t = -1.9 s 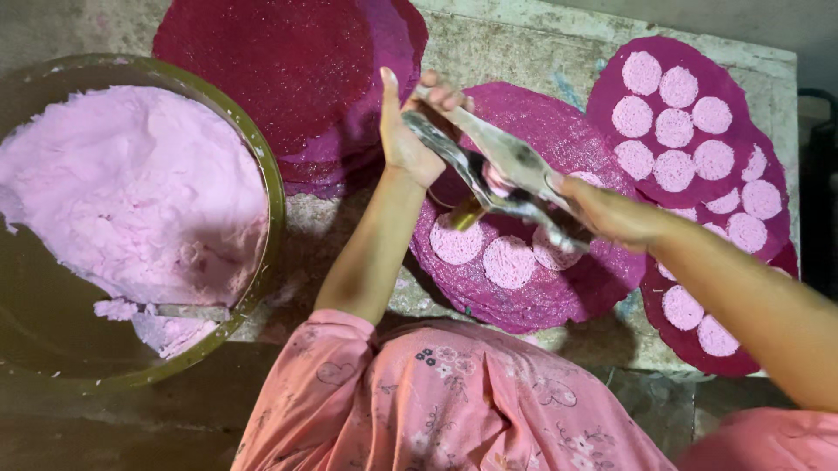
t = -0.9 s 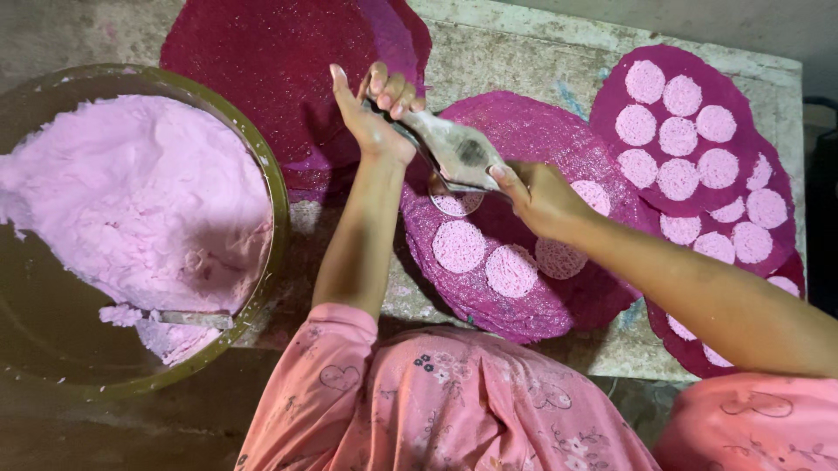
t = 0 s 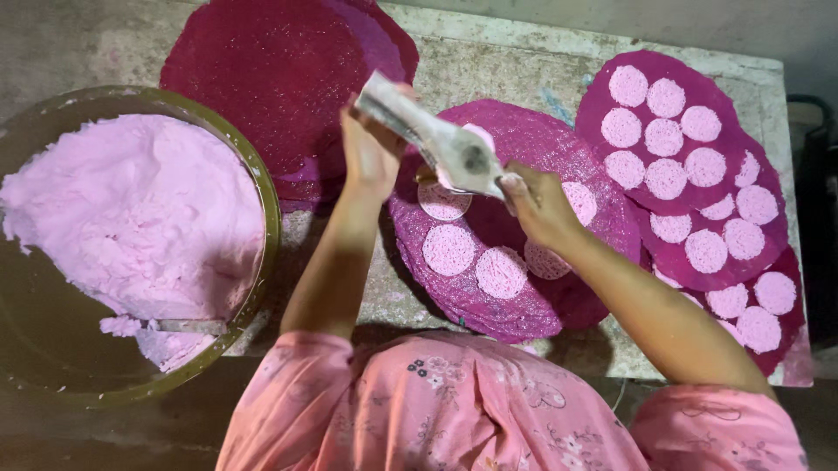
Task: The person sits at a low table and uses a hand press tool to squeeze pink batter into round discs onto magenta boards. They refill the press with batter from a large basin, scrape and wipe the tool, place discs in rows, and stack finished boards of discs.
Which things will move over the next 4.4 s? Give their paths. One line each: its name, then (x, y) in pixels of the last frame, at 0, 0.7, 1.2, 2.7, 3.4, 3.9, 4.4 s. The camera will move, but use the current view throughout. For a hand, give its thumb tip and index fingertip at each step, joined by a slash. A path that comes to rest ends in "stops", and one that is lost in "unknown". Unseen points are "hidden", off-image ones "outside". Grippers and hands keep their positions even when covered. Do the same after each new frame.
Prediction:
metal hand press: (456, 154) (663, 212) (427, 371) outside outside (76, 290) (31, 280)
thin ring mold: (445, 195) (495, 187) (506, 204) stops
metal table knife: (183, 326) (183, 326) hidden hidden (148, 310) (53, 273) (38, 273)
left hand: (368, 99)/(403, 110) (504, 216)/(477, 131) (412, 396)/(448, 356) (50, 313)/(36, 316) (19, 312)/outside (114, 293)/(41, 259) (54, 271)/outside
right hand: (508, 174)/(506, 198) (673, 275)/(624, 266) (526, 405)/(535, 350) (175, 275)/(178, 262) (185, 295)/(188, 290) (142, 254)/(138, 239) (174, 264)/(107, 242)

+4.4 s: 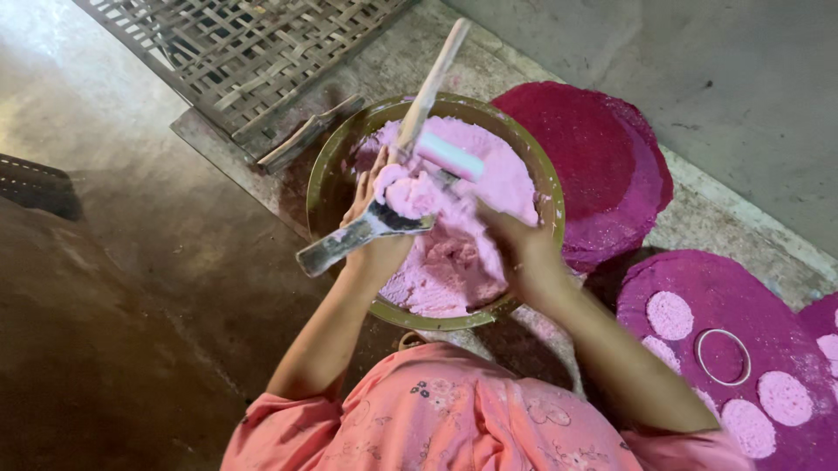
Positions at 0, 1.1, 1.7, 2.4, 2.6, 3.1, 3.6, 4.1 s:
metal hand press: (399, 196) (426, 217) (416, 230) (379, 188) (373, 175) (336, 143) (552, 284) (666, 405)
metal table knife: (465, 203) (514, 216) (505, 242) (448, 176) (440, 237) (438, 254) (417, 271) (396, 288)
left hand: (409, 198)/(398, 156) (443, 234)/(440, 193) (427, 242)/(429, 211) (402, 194)/(390, 163) (391, 182)/(373, 148) (329, 141)/(333, 127) (510, 322)/(530, 289) (646, 433)/(660, 412)
right hand: (498, 244)/(480, 205) (484, 242)/(479, 229) (475, 257)/(472, 245) (499, 227)/(476, 183) (455, 255)/(442, 228) (455, 277)/(432, 244) (682, 255)/(677, 166) (715, 448)/(753, 404)

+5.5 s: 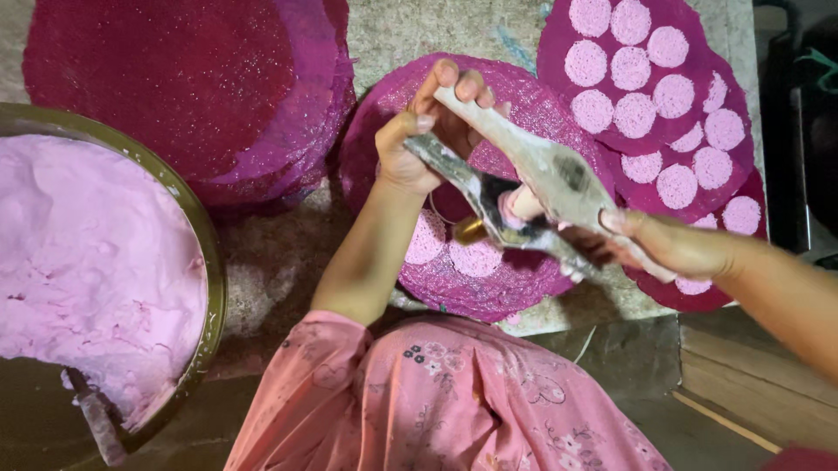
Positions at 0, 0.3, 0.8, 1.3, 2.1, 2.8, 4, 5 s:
metal hand press: (540, 196) (514, 170) (500, 172) (473, 159) (494, 140) (674, 165) (515, 124) (518, 94)
thin ring mold: (454, 201) (454, 201) (454, 201) (454, 201) (454, 201) (474, 164) (493, 146) (493, 146)
left hand: (419, 122)/(446, 88) (384, 96)/(404, 74) (388, 90)/(410, 92) (374, 73)/(387, 74) (398, 62)/(434, 55) (462, 200)/(470, 116) (404, 32)/(431, 62) outside/(445, 25)
right hand: (604, 217)/(568, 230) (574, 187)/(556, 202) (551, 192)/(557, 239) (521, 189)/(523, 228) (547, 182)/(517, 182) (721, 232)/(663, 169) (561, 136)/(570, 183) (568, 114)/(565, 130)

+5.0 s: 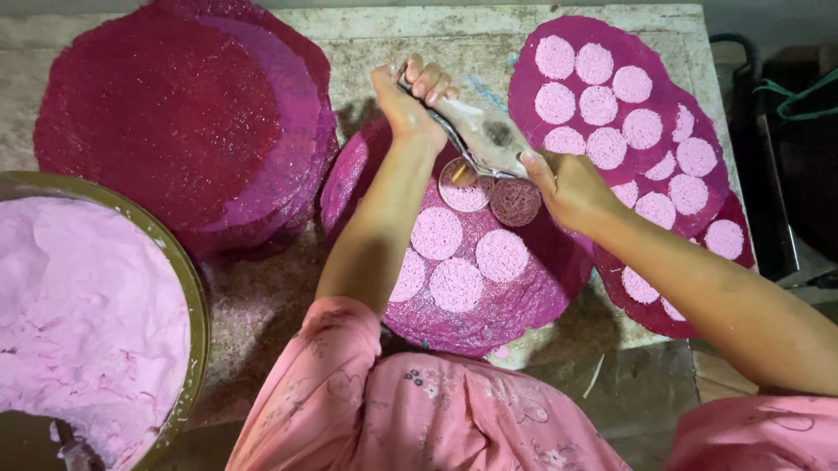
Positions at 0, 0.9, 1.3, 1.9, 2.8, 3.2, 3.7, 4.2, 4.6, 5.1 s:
metal hand press: (484, 137) (598, 171) (587, 204) outside outside outside outside outside (13, 431) outside
thin ring mold: (466, 184) (467, 182) (410, 162) (399, 160) stops
metal table knife: (76, 449) (76, 449) (76, 449) (107, 444) (141, 439) (117, 428) (78, 411) (23, 387) (20, 437) (96, 385)
left hand: (392, 60)/(412, 81) (472, 219)/(475, 134) (451, 227)/(452, 125) outside/(342, 453) outside outside outside outside (43, 413)/(0, 395) outside
right hand: (531, 154)/(534, 167) (619, 229)/(572, 235) (585, 281)/(562, 275) outside (93, 446)/(88, 421) (58, 369)/(70, 355) (107, 375)/(116, 369) (28, 397)/(19, 389) (22, 457)/outside (133, 388)/(73, 379)

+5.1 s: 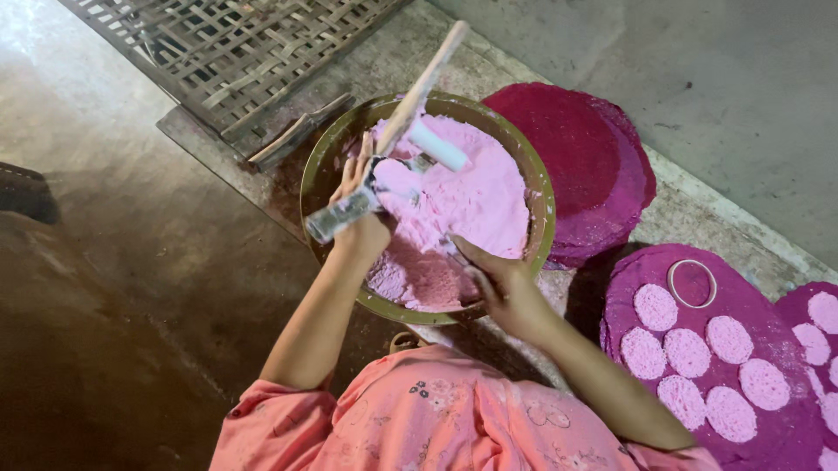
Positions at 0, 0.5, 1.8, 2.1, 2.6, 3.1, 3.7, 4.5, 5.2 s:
metal hand press: (386, 181) (391, 195) (393, 213) (385, 201) (364, 177) (398, 184) (354, 191) (325, 146) (380, 212)
metal table knife: (453, 250) (484, 242) (460, 220) (477, 220) (440, 223) (470, 209) (504, 129) (482, 222) (460, 223)
left hand: (400, 184)/(394, 155) (397, 196)/(384, 152) (428, 230)/(420, 208) (402, 206)/(397, 171) (390, 185)/(386, 166) (408, 192)/(393, 153) (364, 230)/(368, 211) (372, 166)/(362, 141) (401, 228)/(398, 210)
right hand: (476, 269)/(461, 237) (496, 252)/(478, 231) (481, 239)/(479, 231) (491, 237)/(477, 219) (493, 264)/(464, 219) (487, 244)/(468, 216) (537, 171)/(524, 129) (497, 229)/(477, 215) (489, 246)/(483, 227)

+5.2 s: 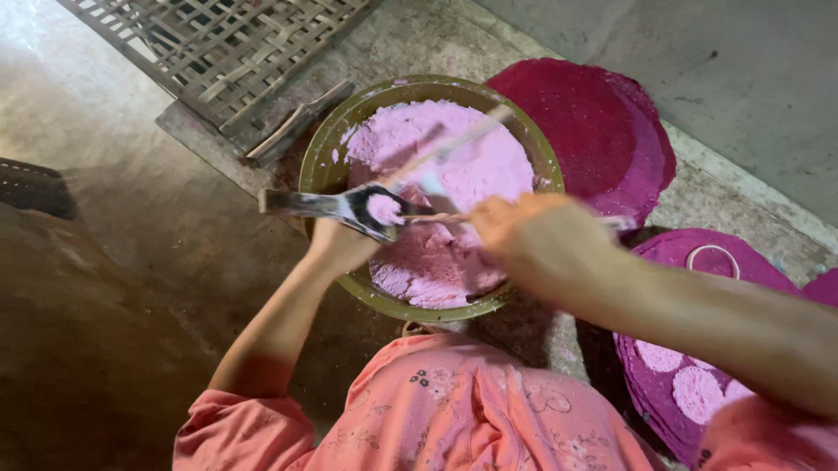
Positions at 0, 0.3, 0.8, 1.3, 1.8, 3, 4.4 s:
metal hand press: (380, 207) (392, 210) (346, 179) (483, 231) (668, 416) outside (771, 361)
metal table knife: (461, 218) (476, 229) (414, 222) hidden hidden (410, 274) (410, 274)
round magenta mesh mat: (717, 340) (717, 340) (717, 340) (717, 340) (717, 340) (695, 342) (794, 310)
left hand: (402, 223)/(399, 204) (404, 223)/(407, 197) (359, 185)/(338, 157) (453, 278)/(468, 253) (637, 419)/(635, 382) (618, 322)/(601, 284) (716, 250)/(764, 230)
right hand: (491, 243)/(486, 222) (457, 235)/(448, 218) (430, 242)/(410, 209) (572, 218)/(520, 167) outside outside/(806, 426) outside/(777, 432)

